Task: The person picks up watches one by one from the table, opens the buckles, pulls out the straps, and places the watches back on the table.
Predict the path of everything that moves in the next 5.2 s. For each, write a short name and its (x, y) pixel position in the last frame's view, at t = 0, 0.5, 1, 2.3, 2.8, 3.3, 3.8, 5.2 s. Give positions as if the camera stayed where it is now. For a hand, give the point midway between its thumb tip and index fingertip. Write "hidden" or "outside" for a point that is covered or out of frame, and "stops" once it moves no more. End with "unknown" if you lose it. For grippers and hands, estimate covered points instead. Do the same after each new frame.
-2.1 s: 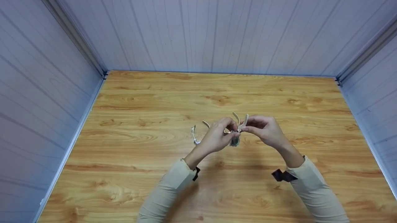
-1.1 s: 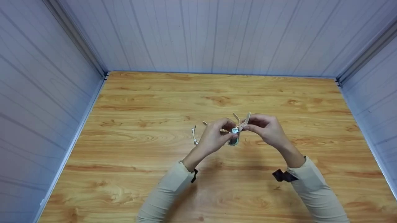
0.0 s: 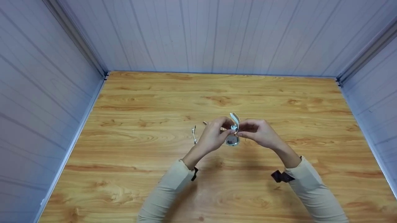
light blue wristwatch: (233, 135) (233, 134) (234, 134) (236, 133) (238, 139) (240, 142) (243, 140) (250, 134)
left hand: (233, 127) (232, 127) (233, 127) (224, 124) (228, 130) (231, 132) (235, 128) (240, 127)
right hand: (234, 129) (236, 128) (237, 129) (244, 128) (244, 135) (246, 138) (248, 136) (257, 129)

